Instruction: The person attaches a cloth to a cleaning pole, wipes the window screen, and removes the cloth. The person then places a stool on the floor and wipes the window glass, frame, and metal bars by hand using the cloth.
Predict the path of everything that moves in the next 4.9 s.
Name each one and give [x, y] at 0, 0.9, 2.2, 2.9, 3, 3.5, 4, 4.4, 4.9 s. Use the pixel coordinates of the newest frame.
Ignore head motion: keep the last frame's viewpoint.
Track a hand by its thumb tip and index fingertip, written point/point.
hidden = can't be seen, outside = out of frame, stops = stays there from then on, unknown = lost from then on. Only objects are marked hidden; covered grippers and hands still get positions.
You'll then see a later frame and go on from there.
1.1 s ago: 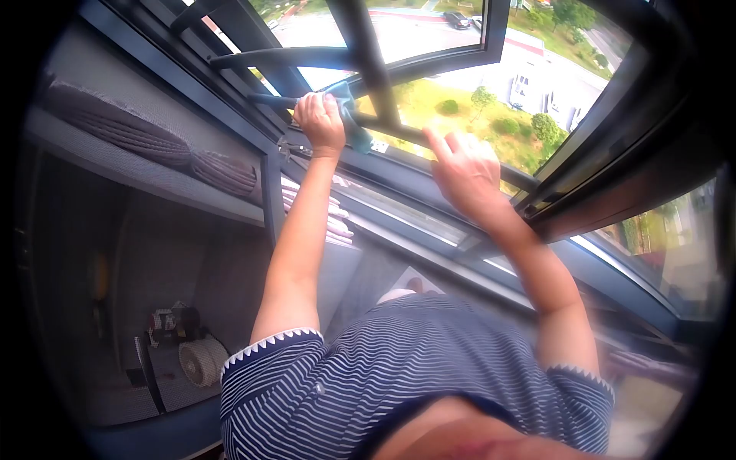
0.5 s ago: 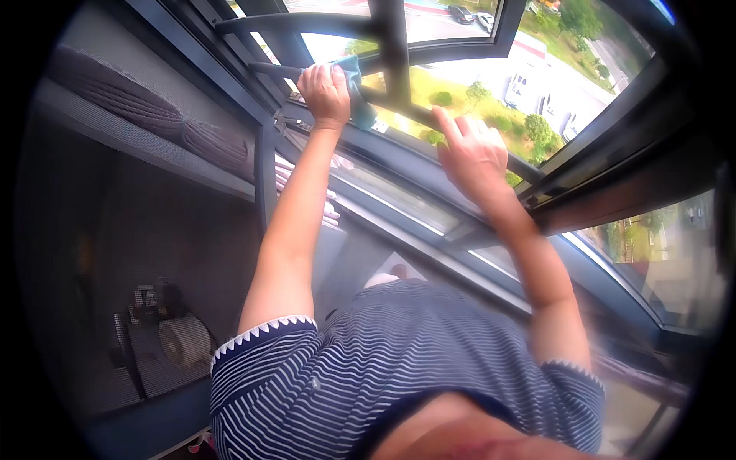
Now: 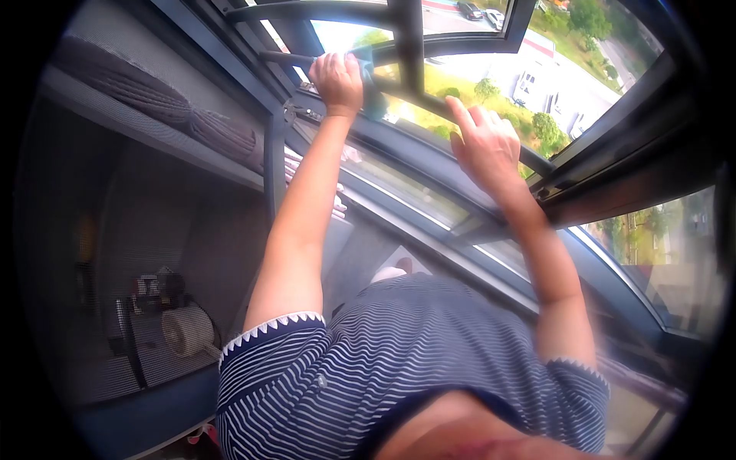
blue cleaning cloth: [368, 78] [367, 80] [337, 72] [353, 73] [357, 76] [379, 97] [336, 212] [260, 113] [265, 117]
framed mesh window screen: [149, 219] [149, 219] [149, 219] [149, 219] [149, 219] [149, 219] [149, 219] [149, 219] [135, 251]
left hand: [352, 57]/[347, 55] [351, 58]/[346, 56] [321, 52]/[317, 52] [333, 52]/[328, 52] [339, 54]/[334, 52] [366, 117]/[372, 116] [337, 257]/[334, 235] [296, 385]/[281, 369] [298, 385]/[284, 370]
right hand: [461, 134]/[452, 102] [461, 137]/[451, 101] [464, 133]/[454, 103] [472, 133]/[461, 100] [469, 133]/[457, 98] [452, 133]/[450, 102] [333, 193]/[326, 178] [262, 117]/[264, 107] [268, 126]/[271, 123]

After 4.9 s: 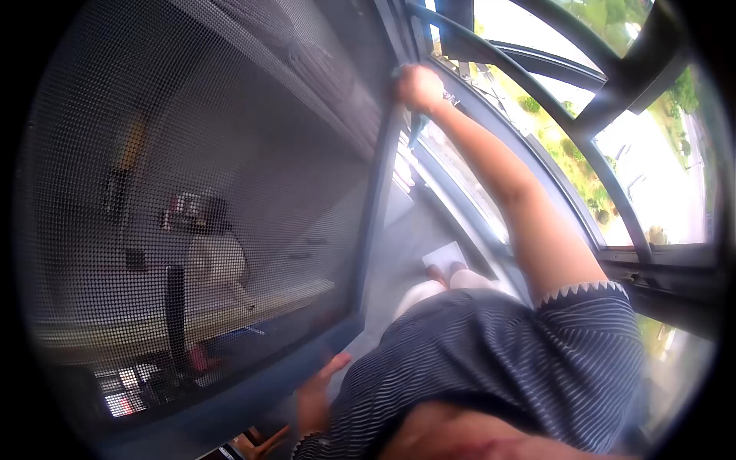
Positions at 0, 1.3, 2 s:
blue cleaning cloth: [397, 76] [396, 76] [393, 97]
framed mesh window screen: [213, 190] [188, 172] [186, 169]
left hand: [341, 361]/[329, 341] [348, 355]/[331, 329] [347, 357]/[327, 322]
right hand: [398, 86]/[400, 84] [408, 87]/[401, 74] [403, 112]/[398, 100]

